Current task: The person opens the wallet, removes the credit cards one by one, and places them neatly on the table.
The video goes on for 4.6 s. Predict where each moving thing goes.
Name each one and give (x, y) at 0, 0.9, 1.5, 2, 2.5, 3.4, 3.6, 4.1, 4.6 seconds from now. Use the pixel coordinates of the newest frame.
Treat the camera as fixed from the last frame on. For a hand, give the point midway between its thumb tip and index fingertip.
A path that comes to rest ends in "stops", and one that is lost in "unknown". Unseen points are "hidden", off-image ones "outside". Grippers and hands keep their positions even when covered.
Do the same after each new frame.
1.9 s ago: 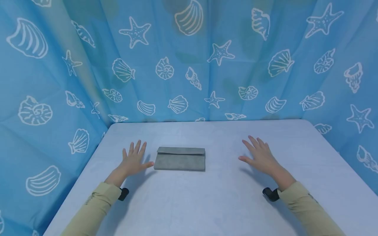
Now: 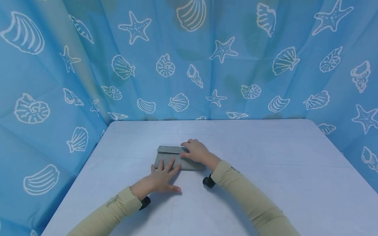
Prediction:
right hand: (184, 149) (182, 149) (183, 146) (191, 143) (205, 139) (209, 143) stops

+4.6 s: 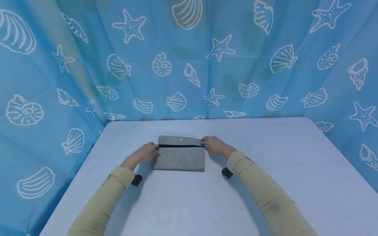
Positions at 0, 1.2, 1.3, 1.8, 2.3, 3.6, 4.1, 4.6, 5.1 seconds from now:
gray trifold wallet: (179, 155) (178, 156) (178, 156) (179, 157) (178, 164) stops
left hand: (164, 148) (155, 149) (154, 151) (152, 166) (153, 182) (156, 186) (158, 168) (164, 149) (167, 145)

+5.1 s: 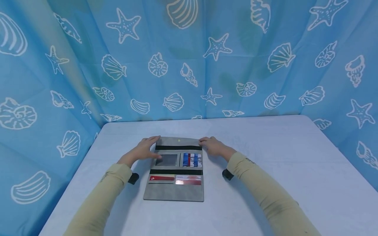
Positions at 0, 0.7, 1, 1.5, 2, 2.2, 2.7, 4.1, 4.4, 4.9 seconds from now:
right hand: (205, 145) (206, 145) (205, 146) (204, 150) (202, 155) (202, 156) (202, 155) (210, 156) (212, 156) (213, 155)

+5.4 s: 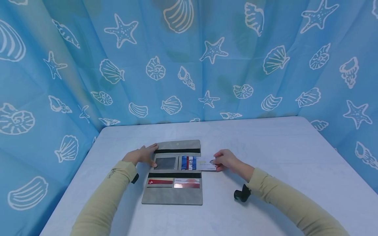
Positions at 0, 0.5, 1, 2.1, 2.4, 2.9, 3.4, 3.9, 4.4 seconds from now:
silver-white credit card: (206, 164) (207, 164) (211, 164) (217, 153) (218, 146) (219, 138) (220, 136) (218, 138) (216, 139)
right hand: (215, 157) (217, 158) (221, 158) (228, 145) (228, 139) (230, 132) (230, 130) (229, 132) (228, 133)

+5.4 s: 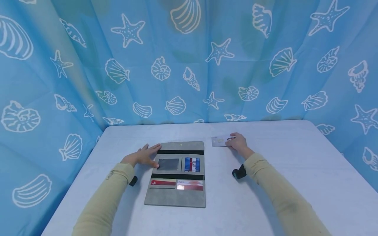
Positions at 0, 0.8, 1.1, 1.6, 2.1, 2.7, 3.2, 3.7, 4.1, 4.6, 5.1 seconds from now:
right hand: (230, 138) (229, 139) (229, 138) (216, 145) (204, 154) (200, 158) (200, 160) (200, 159) (202, 159) (206, 158) (209, 159)

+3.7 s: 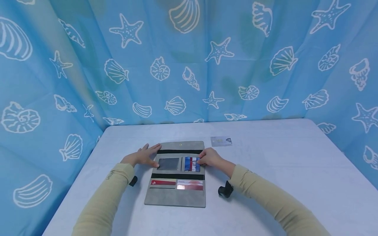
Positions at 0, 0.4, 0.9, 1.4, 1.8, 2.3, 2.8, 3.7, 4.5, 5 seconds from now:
blue VIP card: (198, 165) (199, 164) (201, 164) (203, 165) (204, 165) (205, 165) (207, 166) (213, 166) (226, 160) (235, 154)
right hand: (200, 159) (202, 159) (206, 158) (209, 158) (211, 158) (214, 159) (216, 159) (224, 158) (236, 152) (244, 146)

